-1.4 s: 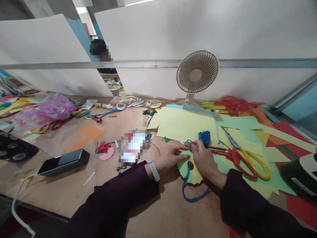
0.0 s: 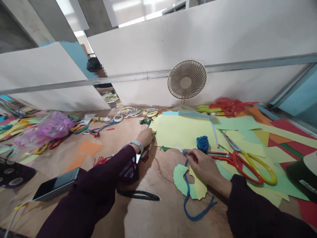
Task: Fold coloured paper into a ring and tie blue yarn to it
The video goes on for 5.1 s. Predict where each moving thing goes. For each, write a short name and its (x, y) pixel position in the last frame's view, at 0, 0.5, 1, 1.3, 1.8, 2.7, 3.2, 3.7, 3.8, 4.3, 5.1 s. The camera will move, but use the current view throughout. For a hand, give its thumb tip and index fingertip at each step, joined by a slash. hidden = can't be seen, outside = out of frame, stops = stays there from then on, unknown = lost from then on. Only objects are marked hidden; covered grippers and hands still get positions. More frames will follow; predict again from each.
stack of large yellow paper sheets: (184, 132) (184, 132) (184, 132) (184, 132) (184, 132) (177, 136) (175, 139) (175, 143) (175, 142) (175, 139) (178, 138)
left hand: (155, 137)/(153, 132) (151, 137)/(152, 137) (155, 137)/(153, 133) (153, 135)/(152, 136) (158, 135)/(157, 136) (180, 154)/(181, 155) (182, 156)/(182, 158) (182, 155)/(182, 157) (181, 155)/(182, 157) (180, 156)/(181, 157) (179, 157)/(181, 156)
right hand: (189, 156)/(189, 158) (187, 155)/(188, 158) (187, 156)/(188, 158) (188, 156)/(188, 157) (191, 133)/(193, 135) (182, 119)/(183, 118) (184, 125)/(182, 125) (182, 132)/(182, 132) (180, 127)/(181, 129) (165, 124)/(165, 121) (156, 130)/(155, 127)

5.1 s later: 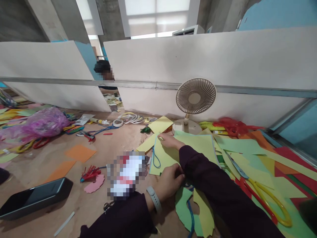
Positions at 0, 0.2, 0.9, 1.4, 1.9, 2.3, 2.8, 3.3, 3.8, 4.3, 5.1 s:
left hand: (183, 177)/(184, 176) (184, 177)/(185, 177) (185, 173)/(182, 173) (184, 171)/(181, 170) (185, 167)/(185, 168) (184, 164)/(180, 170) (183, 166)/(180, 174) (184, 167)/(181, 176) (185, 167)/(180, 174) (185, 168)/(181, 177) (186, 168)/(183, 180)
right hand: (158, 141)/(157, 138) (160, 142)/(160, 138) (188, 161)/(182, 156) (192, 182)/(183, 179) (191, 185)/(183, 182) (192, 186)/(184, 183) (192, 187)/(184, 184) (192, 188)/(184, 185) (192, 189)/(184, 186) (199, 172)/(193, 167) (207, 146)/(207, 144)

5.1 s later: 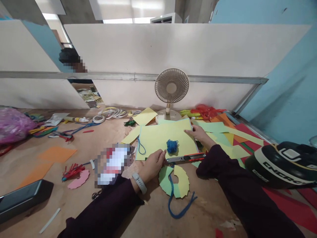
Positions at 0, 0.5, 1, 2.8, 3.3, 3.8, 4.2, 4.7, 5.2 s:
green and yellow paper ring with blue yarn: (174, 180) (174, 180) (179, 187) (178, 183) stops
yellow paper strip: hidden hidden hidden hidden hidden hidden hidden (193, 132) (202, 148)
left hand: (166, 151)/(164, 161) (169, 153)/(167, 159) (182, 172)/(176, 177) (182, 181)/(178, 187) (181, 181)/(177, 186) (181, 181)/(177, 186) (177, 173)/(175, 182) (170, 163)/(168, 169) (169, 164)/(169, 171)
right hand: (184, 131)/(184, 129) (191, 132)/(193, 125) (169, 156)/(166, 146) (181, 138)/(182, 131) (201, 134)/(202, 132) (199, 141)/(200, 136) (193, 143)/(193, 135) (191, 134)/(190, 129) (186, 141)/(184, 138)

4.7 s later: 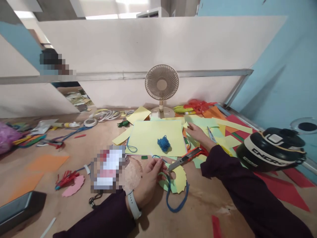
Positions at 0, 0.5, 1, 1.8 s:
stack of large yellow paper sheets: (157, 138) (157, 140) (158, 143) (155, 153)
yellow paper strip: (187, 127) (196, 142) (172, 136) (142, 128)
right hand: (185, 129)/(184, 125) (180, 136)/(178, 134) unknown

